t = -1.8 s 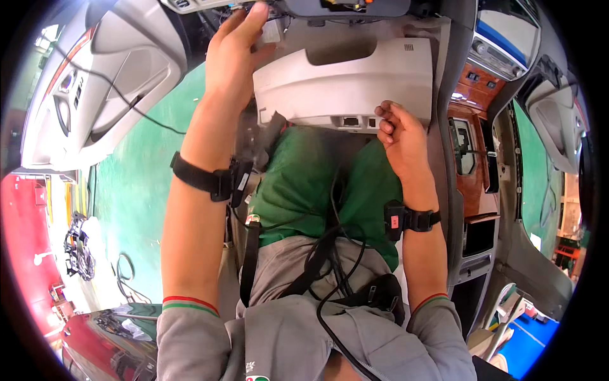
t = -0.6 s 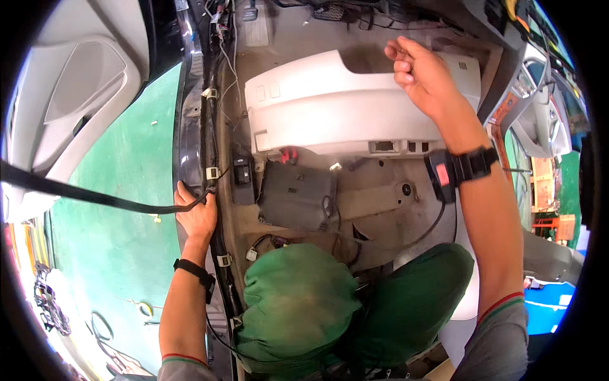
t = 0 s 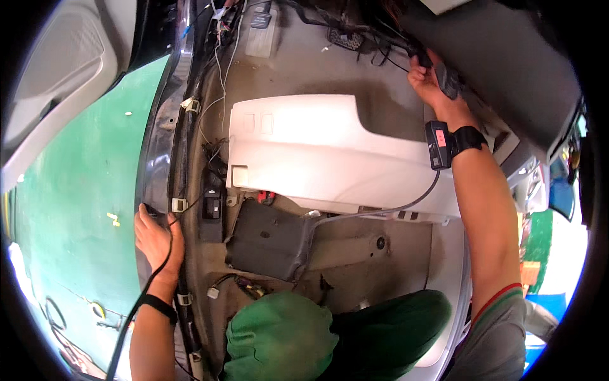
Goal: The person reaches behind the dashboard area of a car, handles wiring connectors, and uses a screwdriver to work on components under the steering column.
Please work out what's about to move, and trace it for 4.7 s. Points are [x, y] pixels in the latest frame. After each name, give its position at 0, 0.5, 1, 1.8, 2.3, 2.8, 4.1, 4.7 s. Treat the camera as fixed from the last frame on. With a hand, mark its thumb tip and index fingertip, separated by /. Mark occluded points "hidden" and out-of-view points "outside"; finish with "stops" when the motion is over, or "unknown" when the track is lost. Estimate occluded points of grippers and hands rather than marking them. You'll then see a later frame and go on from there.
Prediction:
dark grey steering column cover: [504, 76] [504, 76] [504, 76] [507, 81] [507, 111] [425, 142] [333, 249] [333, 249]
black wiring harness with connectors: [388, 38] [388, 38] [388, 38] [388, 38] [388, 38] [388, 38] [406, 45] [405, 32]
right hand: [426, 58]/[420, 55] [438, 39]/[432, 41] [435, 46]/[431, 62] [534, 142]/[512, 146] [507, 167]/[504, 181] [437, 206]/[437, 221] [419, 45]/[411, 45] [419, 36]/[412, 37]

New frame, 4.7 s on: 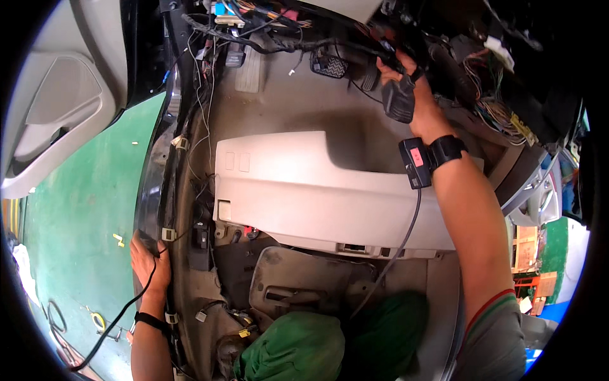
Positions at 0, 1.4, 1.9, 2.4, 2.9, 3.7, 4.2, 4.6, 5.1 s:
black wiring harness with connectors: [376, 52] [379, 81] [377, 78] [383, 76] [379, 74] [367, 43] [375, 63] [352, 54] [352, 54]
left hand: [157, 244]/[136, 231] [159, 244]/[138, 229] [160, 245]/[137, 231] [161, 243]/[139, 230] [160, 242]/[137, 230] [160, 243]/[138, 230] [159, 240]/[139, 228] [155, 239]/[136, 227] [146, 227]/[128, 225]
right hand: [396, 55]/[388, 57] [395, 79]/[396, 86] [401, 73]/[394, 77] [412, 75]/[408, 89] [405, 75]/[404, 85] [404, 53]/[403, 57] [394, 76]/[397, 76] [333, 266]/[326, 266] [322, 277]/[319, 271]

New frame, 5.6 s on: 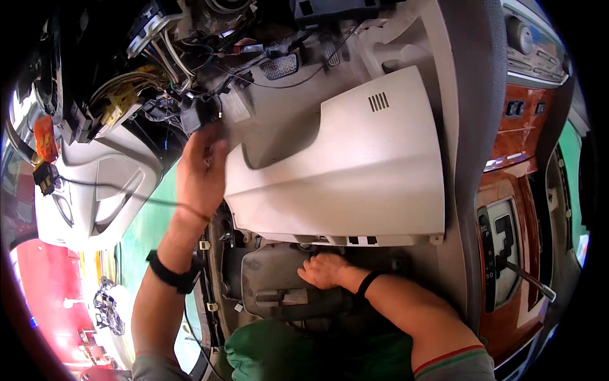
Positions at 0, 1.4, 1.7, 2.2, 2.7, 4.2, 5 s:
left hand: [223, 144]/[216, 129] [267, 63]/[260, 45] [266, 55]/[262, 43] [267, 45]/[267, 40] [251, 71]/[243, 64] [286, 103]/[262, 90] [262, 50]/[264, 50]
right hand: [311, 277]/[311, 273] [303, 269]/[303, 269] [303, 267]/[303, 267] [308, 265]/[307, 266] stops

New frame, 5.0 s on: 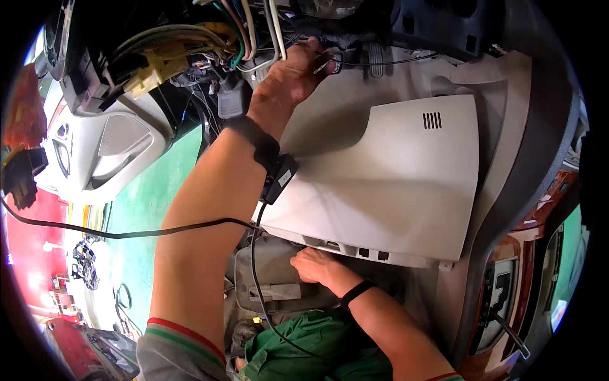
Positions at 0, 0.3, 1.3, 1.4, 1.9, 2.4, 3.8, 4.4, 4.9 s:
black wiring harness with connectors: [319, 52] [319, 49] [299, 50] [288, 49] [245, 70] hidden [259, 50] [300, 45] [302, 42]
left hand: [315, 40]/[317, 41] [327, 52]/[328, 49] [315, 54]/[316, 52] [310, 49]/[306, 46] [274, 33]/[294, 35] [308, 7]/[328, 15] [290, 35]/[299, 32] [306, 44]/[308, 42] [306, 33]/[310, 27]

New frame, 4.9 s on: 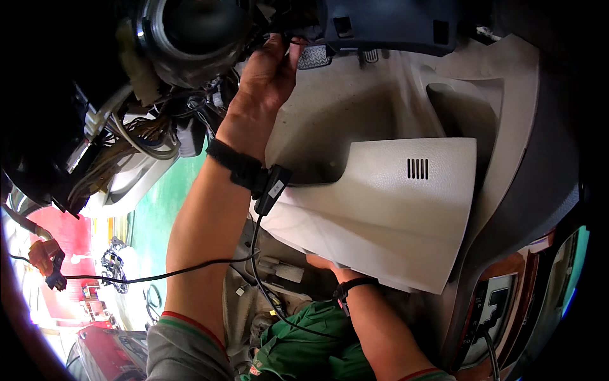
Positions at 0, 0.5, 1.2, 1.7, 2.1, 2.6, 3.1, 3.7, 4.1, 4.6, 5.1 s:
dark grey steering column cover: [288, 267] [288, 267] [288, 267] [288, 267] [288, 267] [278, 258] [295, 252] stops
black wiring harness with connectors: [287, 38] [294, 42] [303, 49] [303, 49] [303, 49] [303, 49] [303, 49] [367, 32] [391, 19] [386, 21] [382, 17]
left hand: [279, 35]/[282, 28] [275, 46]/[283, 44] [244, 146]/[252, 129] [201, 242]/[207, 233] [194, 294]/[198, 286] [196, 280]/[199, 275] [213, 245]/[212, 247] [209, 248]/[210, 251] stops

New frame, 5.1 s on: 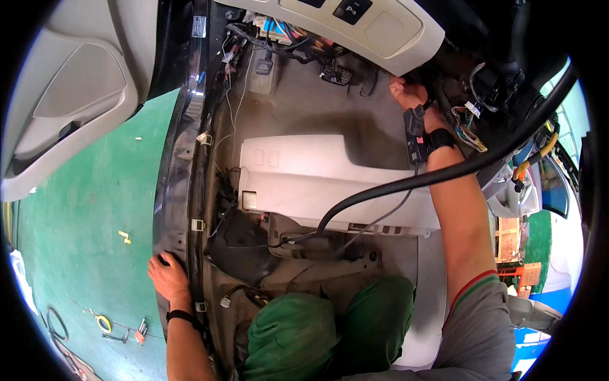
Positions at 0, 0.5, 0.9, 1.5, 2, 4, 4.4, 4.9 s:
black wiring harness with connectors: [396, 76] [389, 65] [392, 61] [393, 72] [396, 76] [326, 48] [305, 29] [269, 29]
left hand: [163, 253]/[160, 259] [161, 255]/[158, 260] [159, 254]/[156, 260] [161, 253]/[157, 260] [161, 253]/[158, 260] [138, 249]/[133, 251] [154, 259]/[135, 259] [165, 262]/[145, 261]
right hand: [414, 71]/[404, 66] [407, 63]/[400, 59] [413, 62]/[408, 64] [414, 78]/[409, 80] [409, 76]/[410, 67] [381, 60]/[375, 57] [380, 62]/[372, 61] [371, 75]/[366, 71]

